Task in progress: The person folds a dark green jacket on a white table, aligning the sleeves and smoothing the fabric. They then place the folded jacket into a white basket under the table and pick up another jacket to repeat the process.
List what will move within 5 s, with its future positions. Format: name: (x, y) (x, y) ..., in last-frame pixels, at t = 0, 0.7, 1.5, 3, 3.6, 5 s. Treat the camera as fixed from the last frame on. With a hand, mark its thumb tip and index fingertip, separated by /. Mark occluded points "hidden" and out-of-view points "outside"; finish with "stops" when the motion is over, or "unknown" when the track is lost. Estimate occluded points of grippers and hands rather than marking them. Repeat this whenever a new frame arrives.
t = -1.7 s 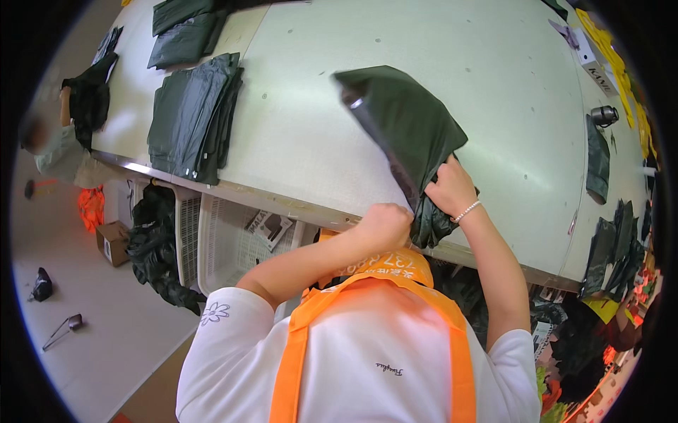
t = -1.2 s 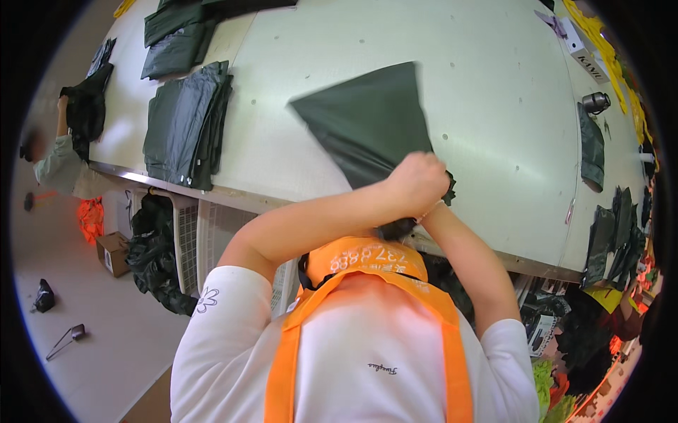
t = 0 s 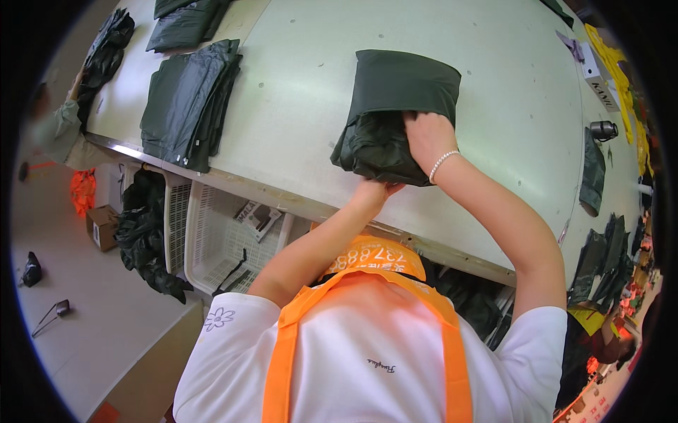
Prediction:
dark green pouch with printed label: (405, 95) (411, 92) (430, 100) (440, 129) (454, 147) (392, 183)
folded dark green jacket: (379, 146) (408, 131) (451, 138) hidden hidden hidden
left hand: (392, 166)/(392, 155) (397, 176)/(392, 179) (437, 151)/(481, 140) (458, 171)/(472, 161) (453, 201)/(469, 192) (425, 188)/(433, 157)
right hand: (412, 132)/(411, 116) (422, 158)/(411, 154) (448, 172)/(446, 161) (426, 205)/(420, 203) (460, 218)/(457, 217) (444, 173)/(445, 164)

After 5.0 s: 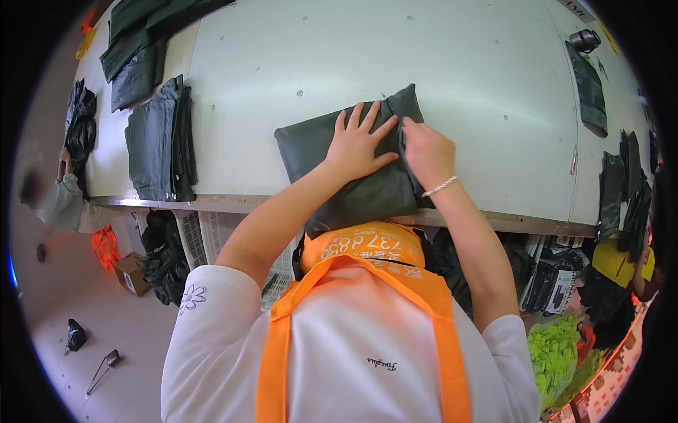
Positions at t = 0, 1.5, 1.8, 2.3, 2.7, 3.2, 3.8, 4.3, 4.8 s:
dark green pouch with printed label: (355, 161) (370, 166) (360, 166) (363, 162) (372, 157) (354, 147) (359, 155) (378, 169) (271, 211)
left hand: (393, 155)/(392, 120) (385, 99)/(381, 100) (408, 128)/(379, 105) (410, 117)/(384, 110) (410, 113)/(384, 108) (403, 109)/(377, 105) (356, 162)/(326, 138) (339, 239)/(310, 232) (239, 283)/(238, 287)
right hand: (406, 133)/(405, 123) (411, 138)/(411, 129) (411, 157)/(425, 130) (412, 143)/(405, 126) (415, 133)/(415, 132) (415, 216)/(416, 212) (449, 187)/(461, 176) (426, 194)/(435, 168) (254, 207)/(259, 176)

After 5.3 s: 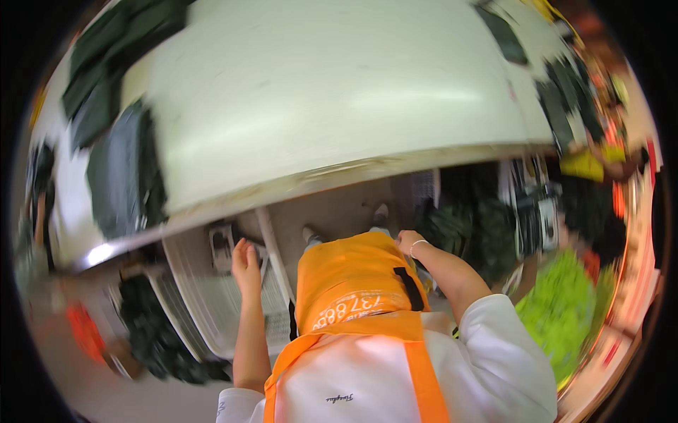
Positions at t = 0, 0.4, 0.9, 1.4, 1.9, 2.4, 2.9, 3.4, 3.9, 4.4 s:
dark green hooded jacket: (450, 227) (450, 227) (458, 231) (535, 222) (544, 248) (497, 236) (525, 199) (483, 193) (557, 190) (518, 179)
left hand: (250, 248)/(244, 239) (425, 156)/(428, 132) (453, 160)/(453, 133) (482, 199)/(488, 169) (543, 240)/(550, 243) (510, 306)/(516, 314) (462, 214)/(469, 199) (488, 190)/(488, 173) (560, 230)/(567, 187) (534, 53)/(514, 24)
right hand: (394, 241)/(400, 238) (438, 243)/(437, 244) (471, 235)/(470, 232) (540, 249)/(541, 249) (534, 292)/(533, 277) (509, 260)/(501, 236) (571, 234)/(579, 216) (535, 243)/(570, 235) (513, 217)/(546, 185) (507, 293)/(501, 267)

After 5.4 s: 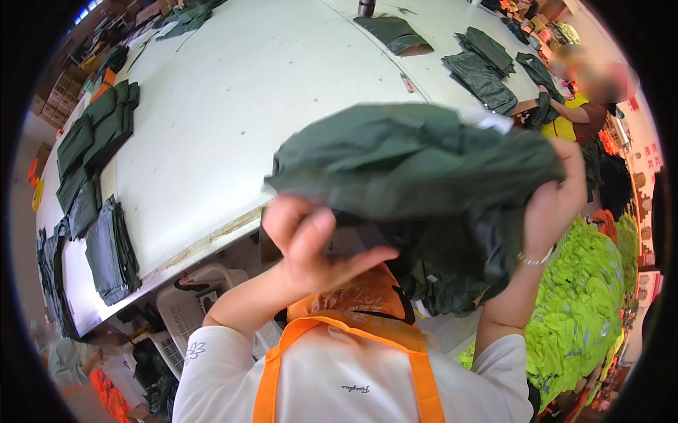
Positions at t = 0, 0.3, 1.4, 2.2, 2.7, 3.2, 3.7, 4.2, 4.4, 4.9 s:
dark green hooded jacket: (418, 174) (417, 199) (399, 247) (258, 85) (277, 139) (275, 139) (276, 131) (277, 128) (274, 121) (272, 125)
left hand: (389, 258)/(323, 195) (368, 182)/(371, 155) (229, 226)/(186, 185) (130, 126)/(118, 111) (204, 130)/(191, 120) (208, 127)/(197, 122) (266, 175)/(272, 178) (296, 151)/(294, 157) (287, 146)/(293, 148) (255, 120)/(259, 121)
right hand: (542, 160)/(539, 145) (479, 203)/(494, 189) (542, 210)/(555, 210) (358, 10)/(372, 12) (316, 74)/(327, 75) (338, 128)/(345, 139) (502, 25)/(492, 26) (307, 92)/(298, 75) (282, 117)/(277, 107) (275, 144)/(276, 145)

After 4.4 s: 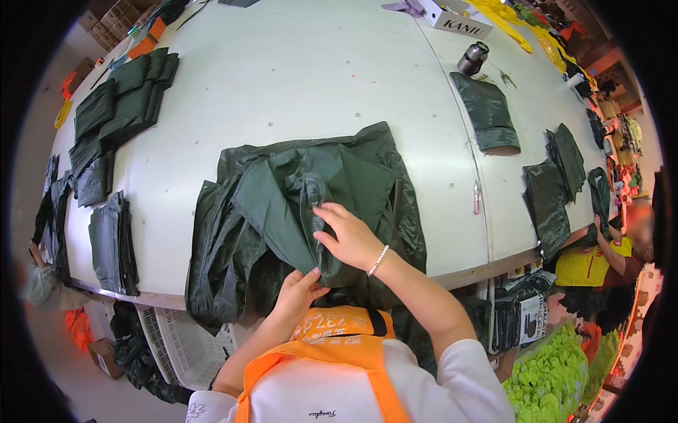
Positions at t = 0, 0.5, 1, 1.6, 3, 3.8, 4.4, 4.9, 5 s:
pink thread snips: (477, 199) (477, 199) (477, 199) (477, 199) (477, 199) (477, 199) (477, 199) (494, 202) (498, 197)
left hand: (314, 269)/(320, 268) (281, 255)/(288, 247) (292, 259)/(301, 245) (235, 208)/(242, 202) (293, 241)/(289, 237) (235, 195)/(229, 193) (295, 233)/(293, 204) (222, 169)/(221, 179) (224, 167)/(225, 172)
right hand: (319, 234)/(317, 213) (304, 237)/(306, 233) (289, 246)/(288, 246) (357, 239)/(348, 229) (381, 173)/(395, 185) (306, 283)/(300, 259) (362, 191)/(364, 185) (494, 212)/(498, 210) (497, 205)/(501, 204)

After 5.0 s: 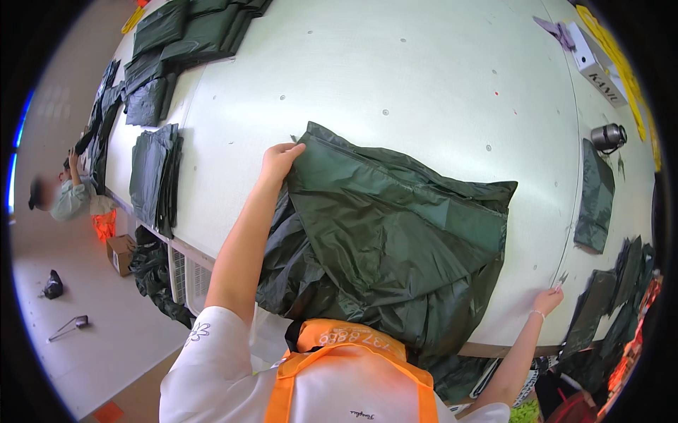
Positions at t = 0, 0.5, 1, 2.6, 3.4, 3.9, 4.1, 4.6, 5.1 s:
dark green hooded jacket: (383, 241) (379, 244) (378, 243) (370, 251) stops
pink thread snips: (559, 282) (540, 238) (534, 287) stops
left hand: (301, 145)/(300, 149) (303, 144)/(304, 135) (291, 193)/(289, 184) (395, 249)/(401, 232) (386, 254)/(384, 242) (383, 258)/(390, 246) (384, 259)/(392, 247) (390, 241)/(393, 227) (388, 230)/(391, 219)
right hand: (555, 287)/(557, 286) (537, 244)/(537, 245) (489, 273)/(485, 274) (394, 279)/(405, 268) (398, 247)/(402, 240) (424, 188)/(427, 184) (400, 193)/(402, 186) (401, 232)/(407, 227) (399, 237)/(403, 226)

